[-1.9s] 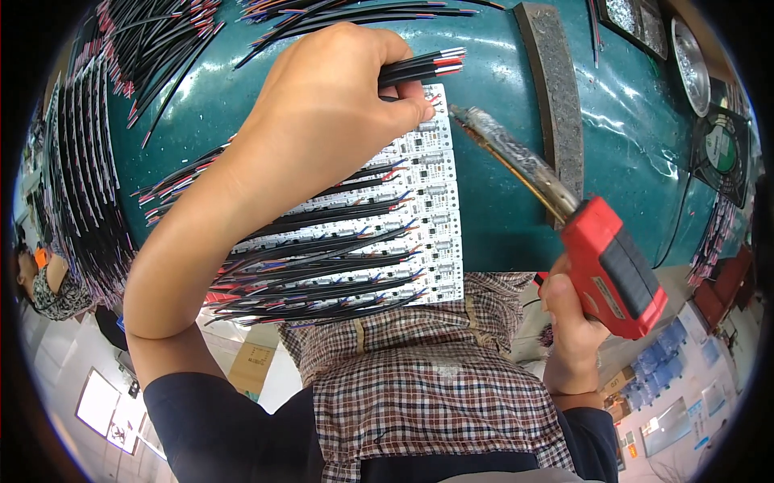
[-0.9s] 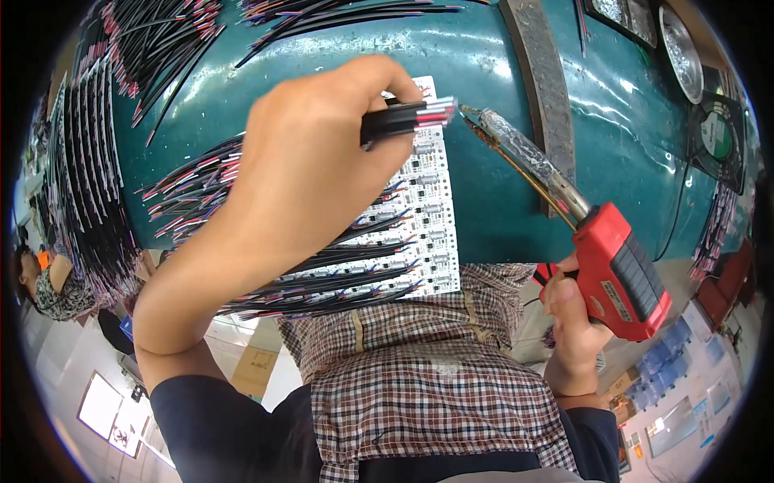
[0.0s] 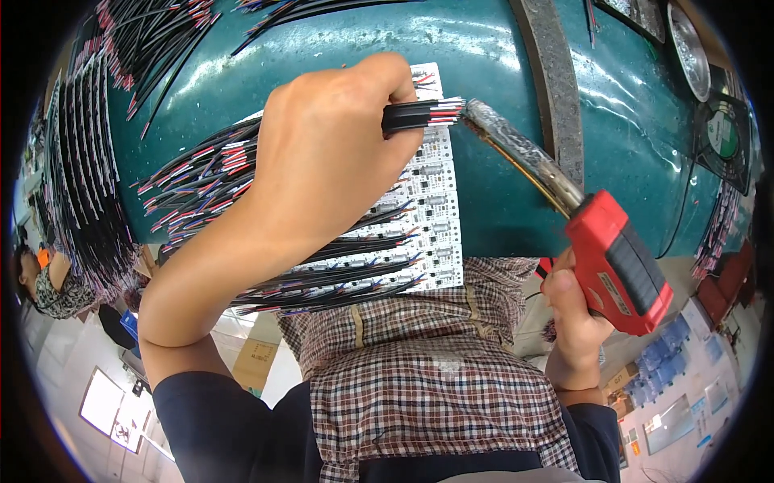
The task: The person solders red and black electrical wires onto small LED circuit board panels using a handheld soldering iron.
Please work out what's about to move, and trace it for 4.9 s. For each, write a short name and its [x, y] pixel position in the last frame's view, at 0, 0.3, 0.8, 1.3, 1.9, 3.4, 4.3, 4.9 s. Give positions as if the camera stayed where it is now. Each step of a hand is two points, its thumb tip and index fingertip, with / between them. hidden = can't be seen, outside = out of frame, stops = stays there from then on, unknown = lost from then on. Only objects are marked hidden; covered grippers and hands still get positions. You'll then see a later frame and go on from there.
red soldering gun: [594, 226] [590, 229] [582, 229] [588, 237] [604, 239] [573, 239] [576, 247] [579, 254]
bundle of black wires with red and white tips: [405, 116] [400, 115] [402, 115] [402, 106] [405, 107] [404, 140] [408, 132] [407, 125]
left hand: [406, 118]/[392, 109] [409, 117]/[392, 102] [408, 120]/[392, 102] [420, 118]/[398, 104] [419, 123]/[398, 103] [412, 145]/[390, 134] [417, 146]/[397, 127] [418, 145]/[404, 119]
right hand: [547, 273]/[563, 246] [545, 282]/[561, 252] [544, 276]/[559, 248] [547, 281]/[561, 256] [561, 276]/[571, 270] [535, 288]/[545, 262] [540, 290]/[556, 264] [540, 295]/[550, 270]

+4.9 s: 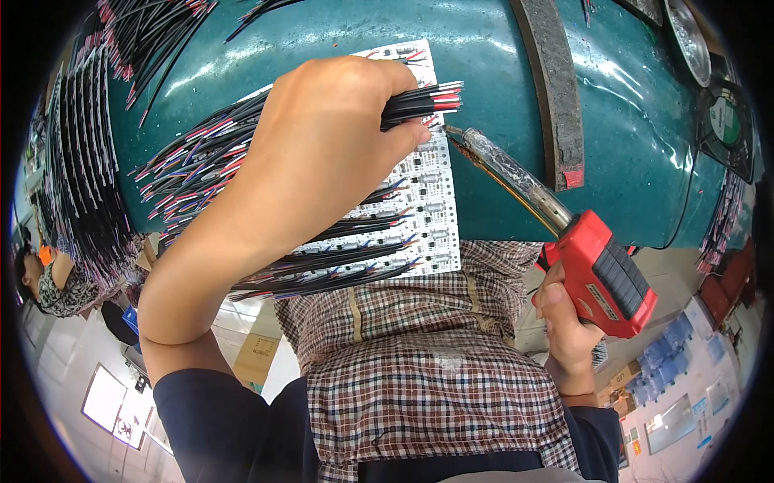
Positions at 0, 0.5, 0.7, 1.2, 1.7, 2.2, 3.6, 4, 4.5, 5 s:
red soldering gun: [584, 243] [598, 246] [603, 248] [605, 257] [584, 257] [569, 246] [580, 260] [573, 260] [595, 262] [594, 268]
bundle of black wires with red and white tips: [405, 106] [407, 107] [408, 111] [389, 124] [403, 161] [400, 150] [406, 136] [407, 135] [399, 130] [385, 164]
left hand: [417, 127]/[402, 100] [418, 128]/[399, 102] [419, 129]/[397, 98] [394, 124]/[391, 103] [409, 162]/[402, 142] [408, 155]/[394, 136] [420, 152]/[400, 128] [422, 150]/[400, 125] [408, 143]/[402, 122] [392, 158]/[382, 142]
right hand: [544, 285]/[555, 260] [553, 282]/[563, 273] [558, 281]/[567, 273] [561, 289]/[565, 283] [543, 300]/[552, 280] [535, 291]/[547, 260] [540, 299]/[552, 274] [534, 299]/[543, 291] [554, 295]/[556, 290] [552, 302]/[556, 295]

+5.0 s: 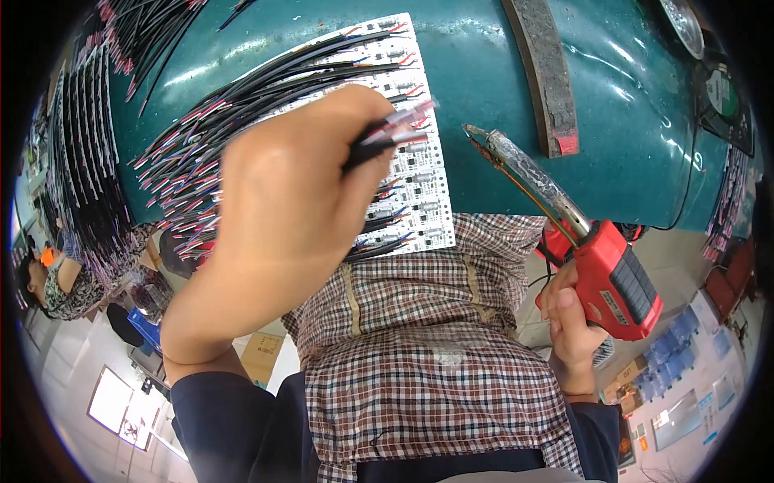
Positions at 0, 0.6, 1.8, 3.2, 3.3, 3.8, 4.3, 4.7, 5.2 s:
red soldering gun: [600, 251] [577, 245] [573, 241] [603, 245] [605, 243] [605, 243] [595, 249] [580, 243] [567, 232]
bundle of black wires with red and white tips: [375, 140] [393, 146] [393, 132] [397, 123] [392, 122] [333, 91] [390, 157] [391, 151] [395, 151]
left hand: [382, 134]/[371, 119] [410, 147]/[391, 141] [405, 142]/[389, 132] [408, 139]/[389, 133] [410, 130]/[395, 119] [368, 85]/[360, 71] [389, 151]/[394, 134] [405, 147]/[390, 139] [411, 146]/[390, 140]
right hand: [558, 288]/[561, 281] [536, 288]/[545, 263] [538, 285]/[544, 275] [561, 283]/[564, 280] [564, 282]/[566, 276] [562, 278]/[562, 276] [553, 284]/[552, 285] [544, 283]/[546, 263] [532, 276]/[539, 260]

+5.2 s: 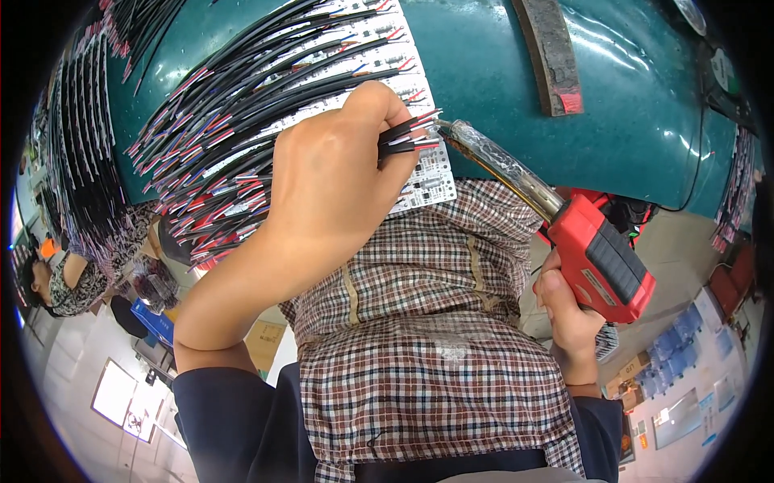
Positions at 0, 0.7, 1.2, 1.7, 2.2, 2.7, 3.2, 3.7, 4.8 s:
red soldering gun: [577, 227] [583, 231] [598, 238] [586, 238] [600, 241] [586, 244] [601, 248] [608, 240] [583, 256]
bundle of black wires with red and white tips: [395, 139] [398, 134] [404, 135] [402, 134] [404, 132] [397, 123] [398, 123] [385, 113] [397, 175]
left hand: [413, 133]/[391, 127] [409, 130]/[388, 124] [409, 132]/[388, 125] [415, 137]/[390, 126] [413, 134]/[391, 126] [414, 135]/[395, 129] [415, 135]/[396, 131] [399, 119]/[393, 116] [422, 162]/[402, 157]
right hand: [539, 273]/[547, 256] [544, 275]/[552, 257] [553, 281]/[562, 268] [548, 281]/[554, 272] [555, 285]/[564, 264] [547, 284]/[551, 284] [553, 290]/[563, 271] [564, 278]/[569, 251] [547, 296]/[555, 271]

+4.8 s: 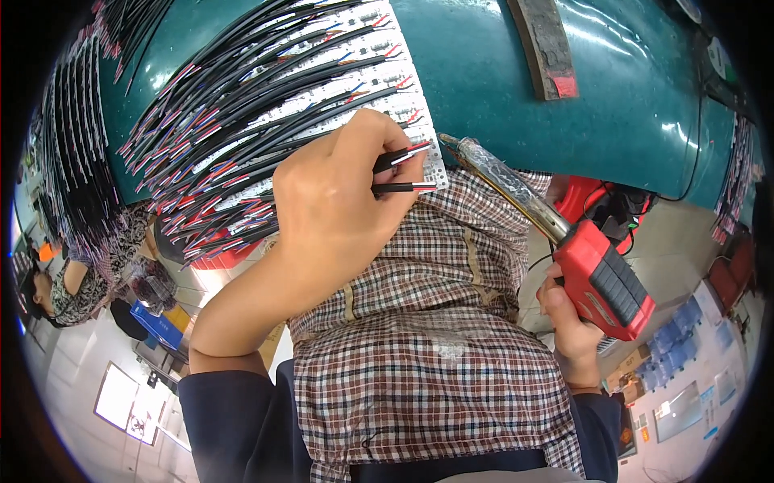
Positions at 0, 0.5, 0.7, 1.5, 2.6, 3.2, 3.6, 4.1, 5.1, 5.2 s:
red soldering gun: [580, 249] [574, 245] [573, 244] [575, 248] [576, 254] [595, 252] [598, 250] [597, 258] [571, 252] [569, 252]
bundle of black wires with red and white tips: [389, 169] [398, 178] [398, 178] [391, 167] [388, 157] [386, 156] [372, 147] [390, 206] [391, 181] [392, 181]
left hand: [415, 155]/[394, 151] [408, 166]/[396, 154] [408, 170]/[397, 154] [413, 157]/[394, 149] [416, 160]/[394, 150] [410, 164]/[394, 150] [385, 158]/[387, 133] [412, 184]/[404, 167] [415, 173]/[394, 165] [415, 172]/[394, 165]
right hand: [545, 289]/[552, 264] [535, 290]/[543, 266] [534, 291]/[540, 268] [543, 288]/[549, 274] [545, 293]/[549, 272] [552, 290]/[557, 277] [556, 287]/[561, 270] [558, 293]/[564, 271] [530, 298]/[540, 273] [529, 297]/[539, 272]

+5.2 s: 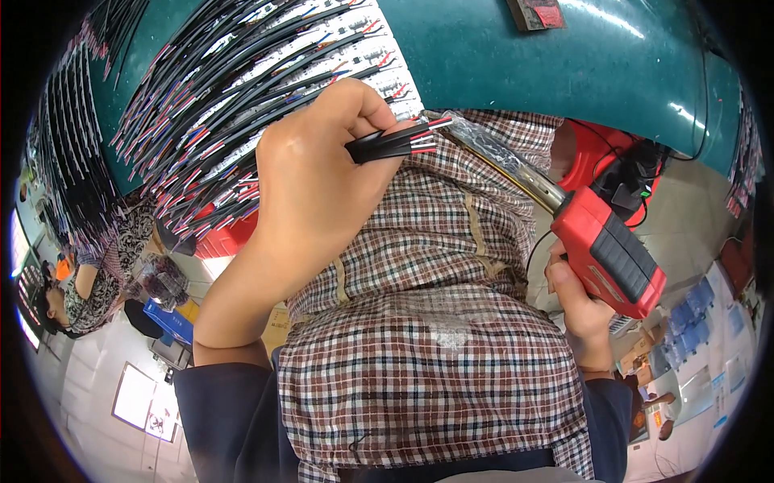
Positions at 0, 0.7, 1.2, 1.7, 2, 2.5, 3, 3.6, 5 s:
red soldering gun: [580, 220] [588, 218] [580, 217] [591, 221] [585, 224] [597, 222] [580, 220] [600, 224] [700, 173]
left hand: [403, 135]/[378, 127] [400, 135]/[379, 127] [395, 131]/[380, 132] [392, 130]/[379, 132] [392, 144]/[380, 131] [394, 132]/[376, 134] [394, 131]/[381, 132] [394, 136]/[378, 134] [262, 43]/outside
right hand: [539, 270]/[549, 243] [556, 265]/[560, 242] [548, 263]/[553, 249] [557, 266]/[563, 249] [550, 268]/[557, 256] [556, 269]/[562, 253] [548, 264]/[549, 244] [556, 265]/[563, 254] [652, 203]/[647, 184]

